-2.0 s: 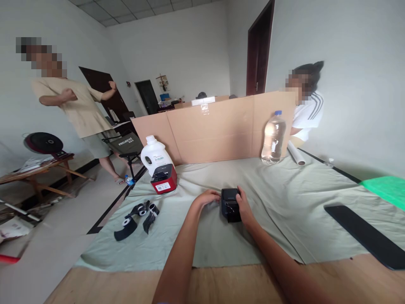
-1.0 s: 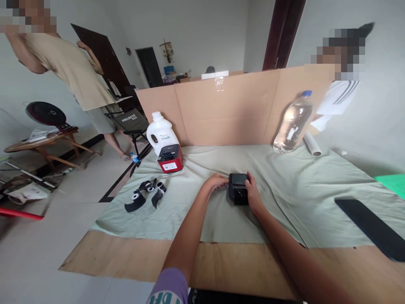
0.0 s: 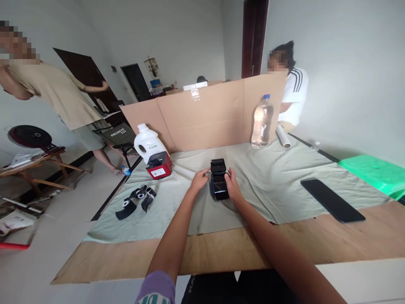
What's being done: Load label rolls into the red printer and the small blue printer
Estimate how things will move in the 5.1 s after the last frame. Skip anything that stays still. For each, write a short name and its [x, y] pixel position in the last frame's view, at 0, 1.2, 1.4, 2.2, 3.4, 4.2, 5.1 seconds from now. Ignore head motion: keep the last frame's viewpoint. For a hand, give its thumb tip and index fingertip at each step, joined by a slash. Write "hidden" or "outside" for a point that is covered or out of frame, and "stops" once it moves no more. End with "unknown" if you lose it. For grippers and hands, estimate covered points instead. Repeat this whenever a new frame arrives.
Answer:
black label roll with short tail: [149, 197] hidden hidden [149, 184] [208, 188] [218, 180] hidden
black label roll with long curled tail: [219, 179] [168, 194] stops
left hand: [207, 178]/[211, 169] [171, 191]/[168, 189] [165, 183]/[158, 183] [154, 185]/[152, 181] [212, 192]/[204, 178] [217, 194]/[215, 181] [218, 196]/[220, 187]

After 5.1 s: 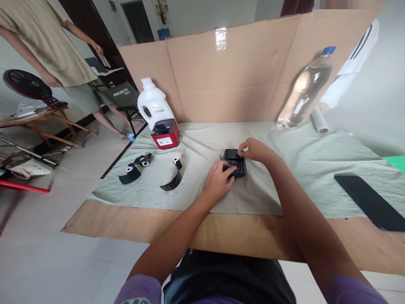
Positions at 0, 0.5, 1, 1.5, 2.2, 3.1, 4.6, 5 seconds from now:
small blue printer: [235, 165] [235, 163] [271, 134] [286, 135] stops
red printer with black lid: [165, 134] [165, 134] [165, 134] [165, 134] [165, 134] [218, 129] [232, 157] [232, 157]
left hand: [232, 176]/[236, 167] [232, 178]/[230, 158] [268, 148]/[264, 131] [286, 147]/[285, 132] [156, 132]/[154, 131] [207, 138]/[204, 125] [220, 165]/[220, 157] [215, 158]/[219, 158]
right hand: [240, 154]/[238, 153] [235, 157]/[237, 149] [283, 118]/[271, 125] [304, 124]/[291, 129] [183, 140]/[185, 129] unknown

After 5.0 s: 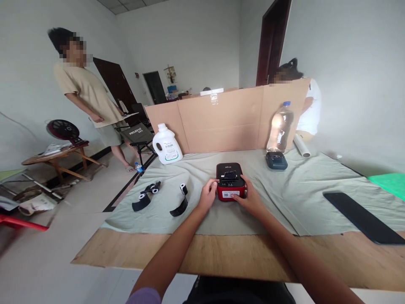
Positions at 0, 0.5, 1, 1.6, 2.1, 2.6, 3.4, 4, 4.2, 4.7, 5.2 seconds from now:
black label roll with long curled tail: [184, 194] [184, 194] [184, 194] [184, 194] [184, 194] [184, 194] [184, 194] [184, 194] [182, 189] [215, 169] [228, 181]
left hand: [215, 182]/[219, 183] [217, 180]/[217, 188] [215, 182]/[219, 184] [214, 182]/[220, 181] [214, 181]/[220, 181] [215, 181]/[221, 180] [215, 179]/[221, 178] [217, 180]/[222, 180] [217, 180]/[222, 179] [215, 182]/[220, 181] [221, 190]/[227, 184]

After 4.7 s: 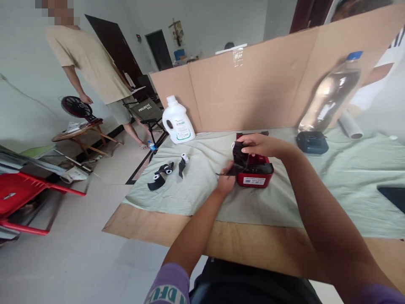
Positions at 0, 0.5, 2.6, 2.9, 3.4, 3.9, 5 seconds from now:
black label roll with long curled tail: [238, 153] [250, 166] hidden hidden hidden hidden hidden
left hand: [236, 167]/[241, 166] [243, 178]/[251, 171] [238, 169]/[244, 162] [239, 168]/[245, 165] [238, 169]/[242, 161] [221, 161]/[222, 155] [230, 172]/[229, 161]
right hand: [242, 154]/[234, 148] [251, 162]/[247, 161] unknown

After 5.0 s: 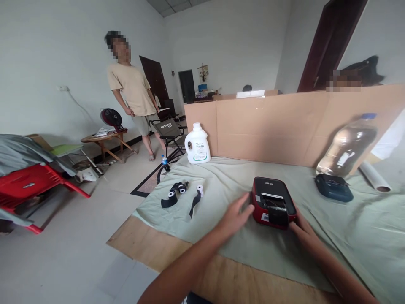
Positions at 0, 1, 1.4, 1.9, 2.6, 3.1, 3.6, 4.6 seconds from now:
small blue printer: [333, 187] [333, 187] [337, 189] [331, 186] [266, 205] [269, 208] stops
red printer with black lid: [272, 203] [204, 165] stops
left hand: [249, 203]/[247, 191] [197, 167]/[196, 164] [229, 196]/[232, 191] [261, 231]/[265, 218] [254, 214]/[257, 198] [254, 211]/[262, 199] [251, 210]/[261, 201] [248, 209]/[261, 202]
right hand: [284, 218]/[286, 197] [208, 172]/[211, 159] [299, 184]/[313, 173] [320, 190]/[362, 186] [262, 213]/[279, 199] [264, 217]/[281, 207] [262, 215]/[281, 201] [263, 214]/[282, 202]

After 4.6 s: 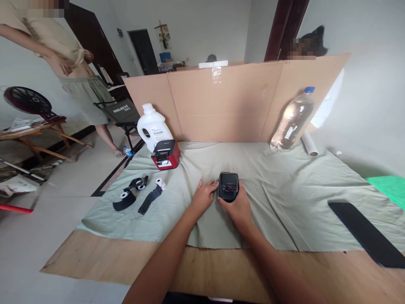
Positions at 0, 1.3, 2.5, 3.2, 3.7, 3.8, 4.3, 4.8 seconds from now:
black label roll with short tail: hidden hidden hidden [229, 179] [230, 178] [231, 178] [171, 186] [172, 190]
left hand: [210, 192]/[222, 184] [213, 191]/[220, 180] [212, 195]/[220, 180] [219, 178]/[220, 165] [227, 182]/[231, 180] [228, 180]/[232, 177] [176, 186]/[176, 180] [161, 185]/[161, 178]

